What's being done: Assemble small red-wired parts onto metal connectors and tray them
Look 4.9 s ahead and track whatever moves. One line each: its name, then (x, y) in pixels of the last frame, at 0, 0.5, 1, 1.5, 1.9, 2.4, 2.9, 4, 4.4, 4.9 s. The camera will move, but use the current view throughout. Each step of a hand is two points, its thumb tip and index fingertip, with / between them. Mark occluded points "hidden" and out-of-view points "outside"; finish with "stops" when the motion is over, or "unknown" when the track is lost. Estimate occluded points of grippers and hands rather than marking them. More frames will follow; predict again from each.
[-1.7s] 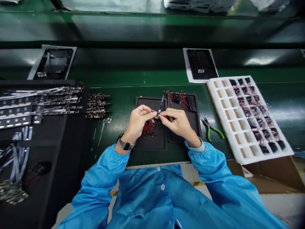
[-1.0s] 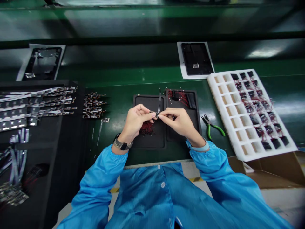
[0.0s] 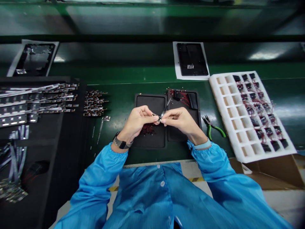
flex ribbon cable with small connector board: (163, 112) (138, 87) (138, 101) (137, 98) (131, 99) (133, 100) (131, 102) (132, 110) (135, 114) (149, 124)
left hand: (161, 118)/(151, 116) (112, 92)/(110, 97) (119, 96)/(119, 94) (121, 94)/(121, 93) (120, 93)/(119, 93) (121, 94)/(120, 93) (117, 96)/(115, 91) (118, 99)/(113, 96) (127, 101)/(125, 97) (148, 116)/(148, 114)
right hand: (160, 122)/(161, 122) (161, 116)/(160, 115) (150, 116)/(151, 119) (146, 116)/(149, 116) (145, 121)/(146, 119) (148, 120)/(147, 117) (153, 115)/(152, 114) (158, 116)/(157, 114) (160, 112)/(160, 112) (154, 121)/(155, 121)

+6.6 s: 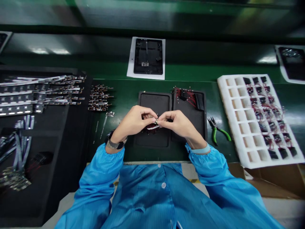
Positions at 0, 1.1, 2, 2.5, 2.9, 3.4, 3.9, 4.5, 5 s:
flex ribbon cable with small connector board: (155, 125) (158, 125) (199, 77) (267, 69) (294, 66) hidden hidden hidden hidden
flex ribbon cable with small connector board: (106, 122) (106, 122) (106, 122) (106, 122) (106, 122) (106, 122) (106, 122) (113, 121) (122, 132)
left hand: (156, 120)/(158, 120) (159, 122)/(158, 120) (206, 70)/(202, 73) unknown
right hand: (157, 123)/(158, 124) (159, 123)/(159, 123) (195, 148)/(181, 139) unknown

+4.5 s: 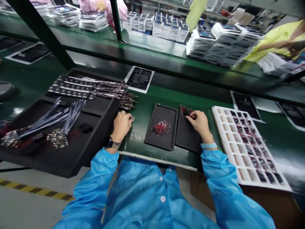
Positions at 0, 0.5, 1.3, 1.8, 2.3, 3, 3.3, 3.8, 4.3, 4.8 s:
flex ribbon cable with small connector board: (131, 120) (137, 129) (166, 79) (165, 96) (163, 98) (170, 110) (171, 113) (172, 114) stops
left hand: (132, 119)/(131, 118) (138, 120)/(138, 118) (153, 92)/(146, 92) (159, 100)/(154, 100) (161, 103)/(156, 103) (168, 112)/(165, 112) (170, 114)/(166, 113) (171, 115)/(167, 114) stops

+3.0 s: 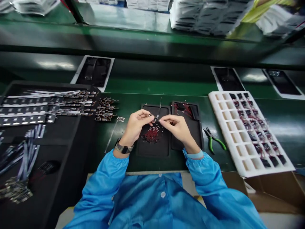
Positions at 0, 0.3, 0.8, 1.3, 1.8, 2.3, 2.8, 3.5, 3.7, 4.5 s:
flex ribbon cable with small connector board: (158, 114) (160, 118) (161, 118) (161, 118) (162, 121) (165, 121) (164, 123) (134, 100) (139, 102) (142, 108)
left hand: (155, 118)/(152, 117) (158, 120)/(155, 118) (160, 121)/(156, 119) (160, 122)/(155, 119) (161, 123)/(156, 122) (162, 127)/(157, 125) (162, 129)/(156, 126) (132, 110)/(127, 103) (134, 111)/(130, 106) (137, 111)/(134, 108)
right hand: (160, 122)/(159, 123) (160, 123)/(159, 125) (161, 124)/(161, 127) (161, 125)/(160, 127) (161, 125)/(160, 127) (160, 131)/(160, 132) (160, 131)/(160, 133) (154, 135)/(149, 135) (153, 133)/(151, 135) (161, 123)/(160, 121)

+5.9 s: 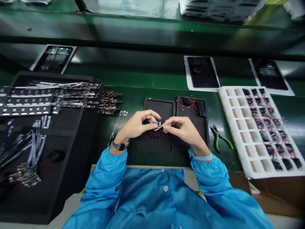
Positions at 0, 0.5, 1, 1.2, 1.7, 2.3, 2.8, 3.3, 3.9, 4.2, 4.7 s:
left hand: (158, 125)/(161, 120) (159, 128)/(161, 127) stops

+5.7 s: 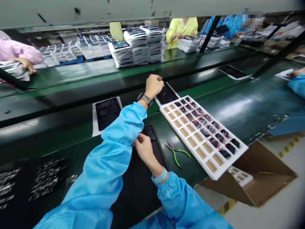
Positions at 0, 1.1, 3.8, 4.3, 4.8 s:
flex ribbon cable with small connector board: (68, 183) (69, 190) (105, 142) stops
left hand: (160, 86)/(163, 84) (50, 217)/(54, 208) (76, 165)/(84, 155) (80, 164)/(87, 156) (81, 166)/(89, 157)
right hand: (131, 139)/(132, 142) (134, 134)/(134, 132) unknown

